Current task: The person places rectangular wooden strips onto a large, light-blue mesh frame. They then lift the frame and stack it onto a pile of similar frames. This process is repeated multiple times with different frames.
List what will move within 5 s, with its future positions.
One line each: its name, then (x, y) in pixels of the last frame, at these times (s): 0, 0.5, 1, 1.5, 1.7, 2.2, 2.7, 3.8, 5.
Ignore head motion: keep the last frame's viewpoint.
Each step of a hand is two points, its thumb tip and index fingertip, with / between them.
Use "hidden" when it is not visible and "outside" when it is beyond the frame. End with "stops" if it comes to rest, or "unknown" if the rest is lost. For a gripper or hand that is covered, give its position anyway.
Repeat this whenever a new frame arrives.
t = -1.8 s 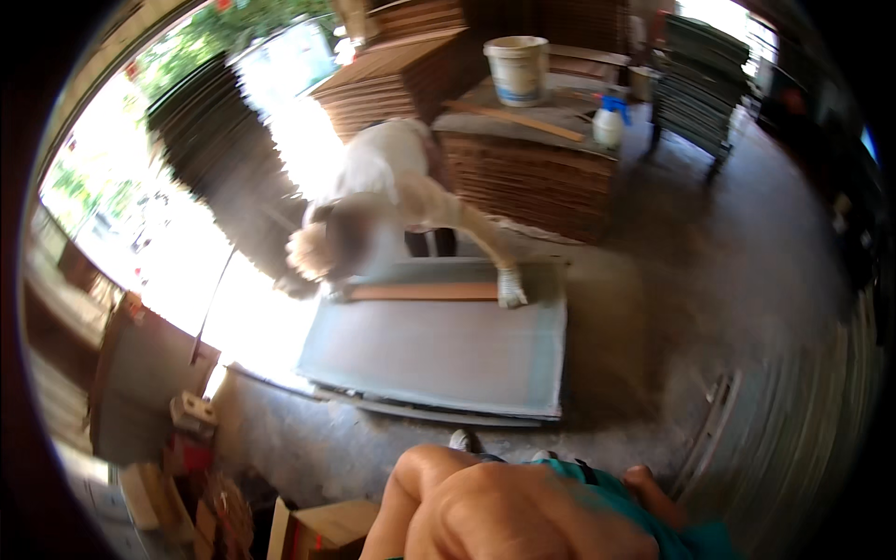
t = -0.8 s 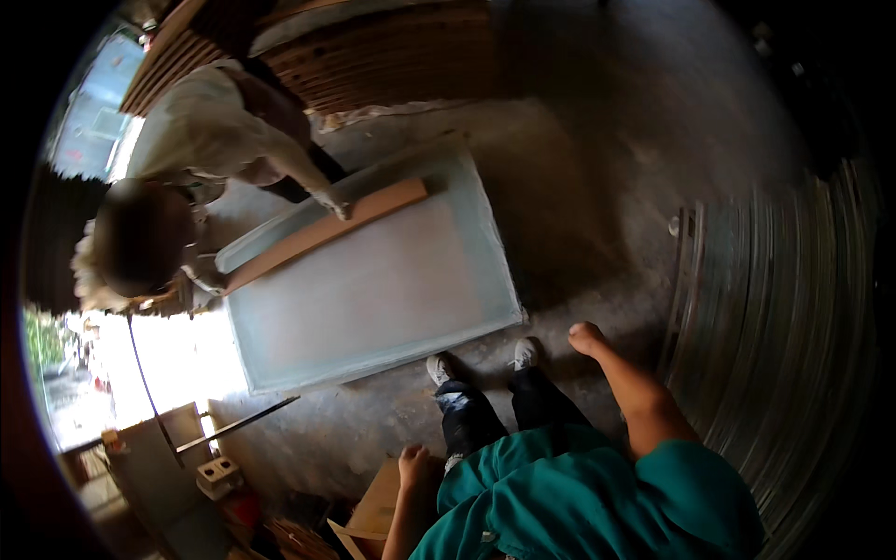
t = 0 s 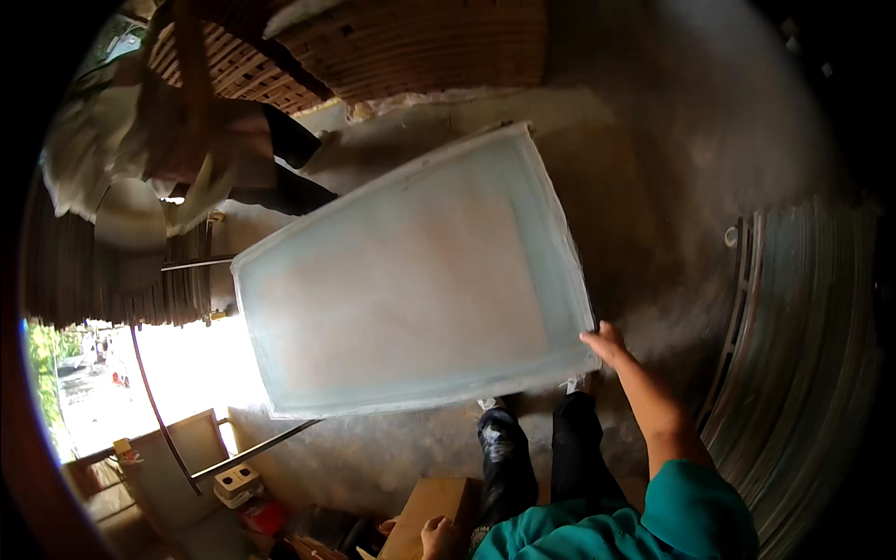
whitish mesh frame: (406, 287) (400, 303) (476, 356) hidden hidden hidden hidden hidden hidden
left hand: (448, 519)/(445, 515) (368, 436)/(394, 432) (387, 512)/(410, 495) (692, 548)/(714, 508) (785, 520)/(798, 487) unknown
right hand: (583, 336)/(594, 334) (571, 412)/(577, 419) (671, 489)/(657, 495) unknown

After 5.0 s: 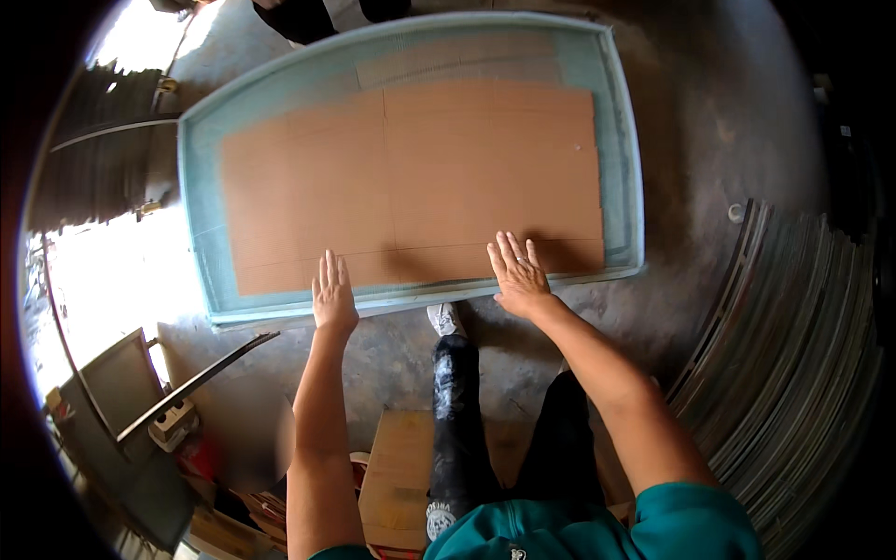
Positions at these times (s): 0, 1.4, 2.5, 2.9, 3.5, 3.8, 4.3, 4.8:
bunch of long brown strips: (406, 182) (423, 249) (427, 138) (434, 261) (455, 240) (434, 246) (395, 130) (392, 116)
left hand: (341, 301)/(338, 258) (335, 279)/(350, 254) (308, 170)/(305, 136) (312, 286)/(318, 247) (282, 290)/(258, 249) (219, 275)/(212, 286) (191, 217)/(198, 223) (259, 393)/(272, 382)
right hand: (502, 282)/(493, 245) (529, 266)/(516, 239) (527, 145)/(507, 112) (525, 259)/(512, 230) (543, 232)/(559, 184) (601, 190)/(608, 203) (575, 61)/(571, 70) (619, 355)/(620, 357)

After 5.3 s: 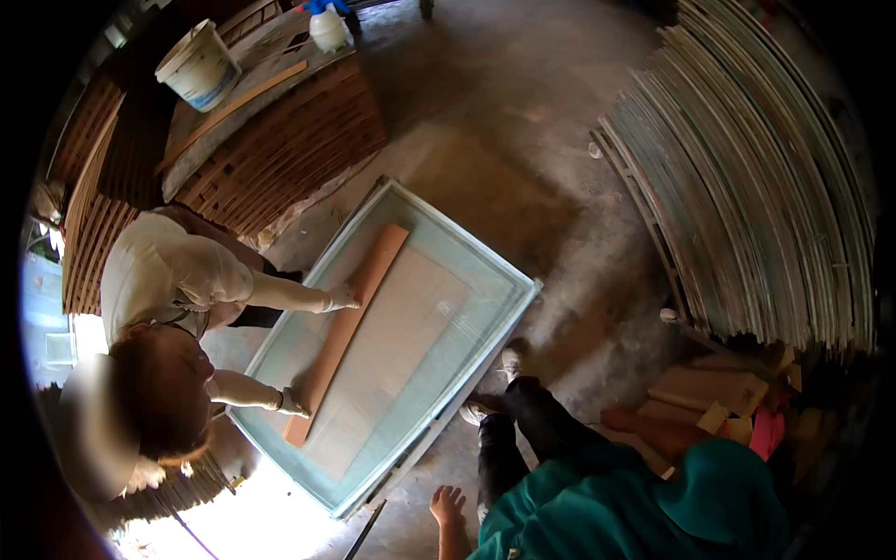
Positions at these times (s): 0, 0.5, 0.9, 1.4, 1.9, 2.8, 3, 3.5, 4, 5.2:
light-blue mesh frame: (378, 350) (378, 350) (387, 333) (394, 340) (392, 363) (860, 189) hidden hidden hidden hidden
bunch of long brown strips: hidden hidden hidden hidden (370, 321) (370, 321) (370, 321) (370, 321) (370, 321) (392, 389)
left hand: (446, 487)/(443, 483) (453, 488)/(446, 487) (502, 505)/(496, 509) (429, 465)/(446, 465) (442, 477)/(451, 472) (806, 235)/(799, 232) (851, 206)/(838, 206) (857, 178)/(849, 192) (663, 296)/(646, 292) (381, 443)/(368, 425)
right hand: (602, 422)/(604, 421) (568, 324)/(570, 327) (514, 288)/(523, 283) (543, 317)/(554, 315) (604, 345)/(610, 339) (865, 353)/(860, 353) unknown

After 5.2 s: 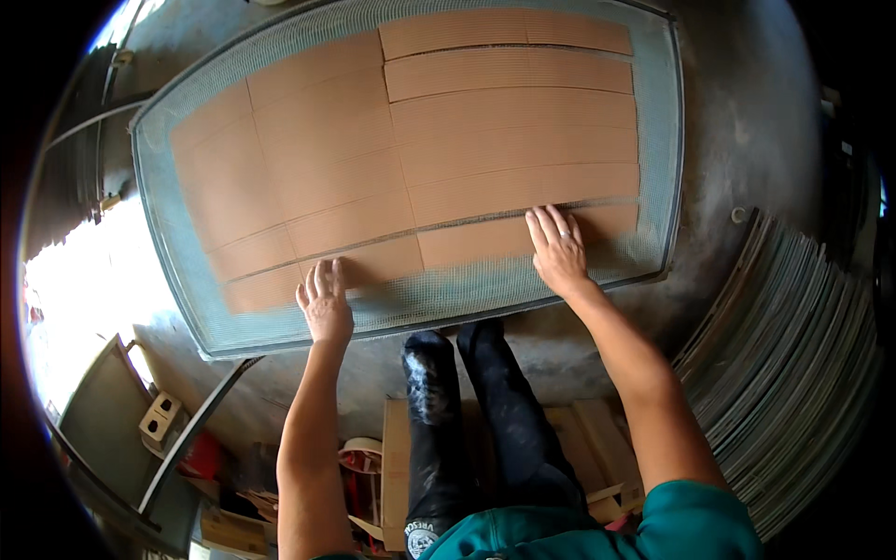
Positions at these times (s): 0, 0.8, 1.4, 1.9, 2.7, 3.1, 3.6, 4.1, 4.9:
bunch of long brown strips: (427, 249) (429, 233) (413, 176) (435, 243) (436, 247) (426, 251) (409, 86) (406, 47) (437, 246)
left hand: (334, 301)/(332, 260) (320, 280)/(316, 234) (279, 233)/(279, 183) (309, 287)/(305, 239) (322, 290)/(324, 248) (305, 253)/(305, 197) (271, 157)/(272, 113) (261, 113)/(260, 71) (305, 298)/(291, 245)
right hand: (541, 245)/(531, 214) (548, 238)/(532, 195) (560, 178)/(539, 137) (548, 236)/(522, 202) (508, 276)/(502, 216) (440, 238)/(409, 202) (523, 107)/(502, 67) (522, 47)/(510, 4) (490, 243)/(459, 210)

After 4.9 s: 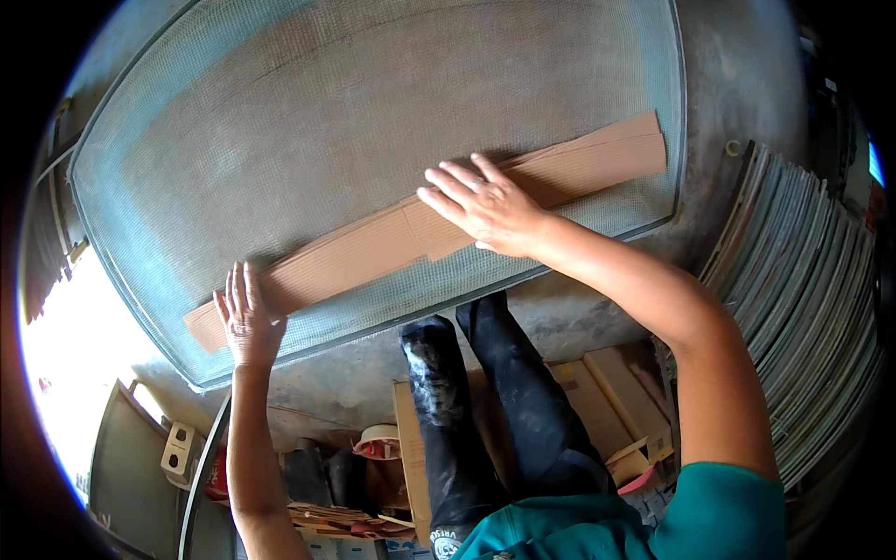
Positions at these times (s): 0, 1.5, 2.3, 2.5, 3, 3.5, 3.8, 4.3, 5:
bunch of long brown strips: (413, 228) (455, 212) (451, 205) (446, 205) (441, 206) (425, 208) (383, 95) (414, 5) (414, 5)
left hand: (278, 315)/(248, 262) (184, 340)/(190, 341) (178, 344)/(192, 343) (176, 334)/(189, 333) (181, 343)/(192, 344) (253, 303)/(270, 305) (179, 209)/(196, 208) (238, 290)/(257, 282) (365, 464)/(360, 445)
right hand: (476, 213)/(432, 180) (638, 178)/(618, 118) (640, 151)/(662, 131) (654, 130)/(649, 137) (560, 206)/(559, 129) (544, 214)/(512, 152) (502, 87)/(464, 26) (548, 165)/(546, 114) (567, 466)/(567, 458)

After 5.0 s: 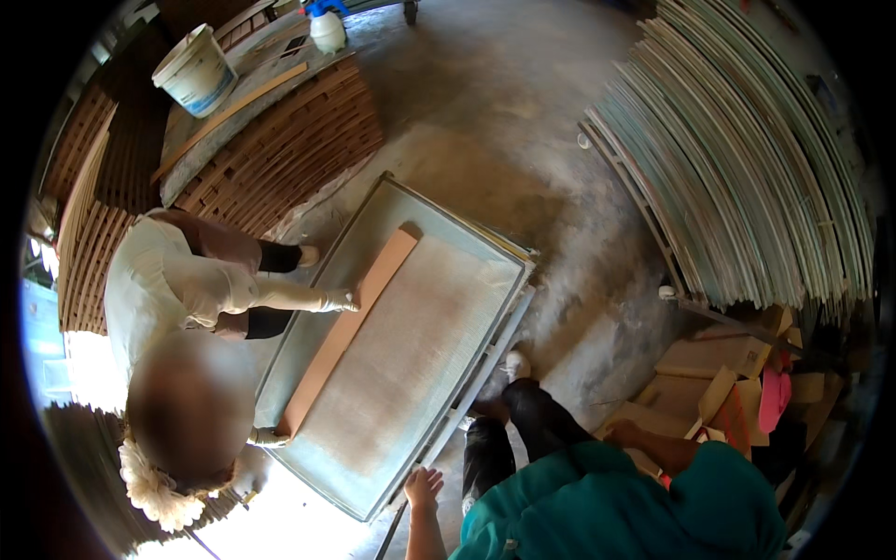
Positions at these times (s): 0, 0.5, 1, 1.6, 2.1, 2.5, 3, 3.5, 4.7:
grey-rimmed mesh frame: (392, 343) (392, 343) (403, 311) (408, 335) (443, 319) (686, 96) hidden (834, 116) hidden
long brown strip: hidden hidden hidden hidden hidden hidden hidden (628, 326) (391, 375)
left hand: (423, 469)/(426, 468) (467, 439)/(466, 440) (514, 463)/(512, 467) (455, 462)/(473, 454) (473, 422)/(482, 413) (601, 303)/(606, 296) (844, 163)/(834, 165) (724, 208)/(713, 206) (400, 434)/(388, 415)
right hand: (603, 440)/(607, 436) (580, 329)/(580, 325) (510, 268)/(512, 263) (562, 325)/(568, 313) (617, 338)/(607, 336) (787, 293)/(778, 300) unknown

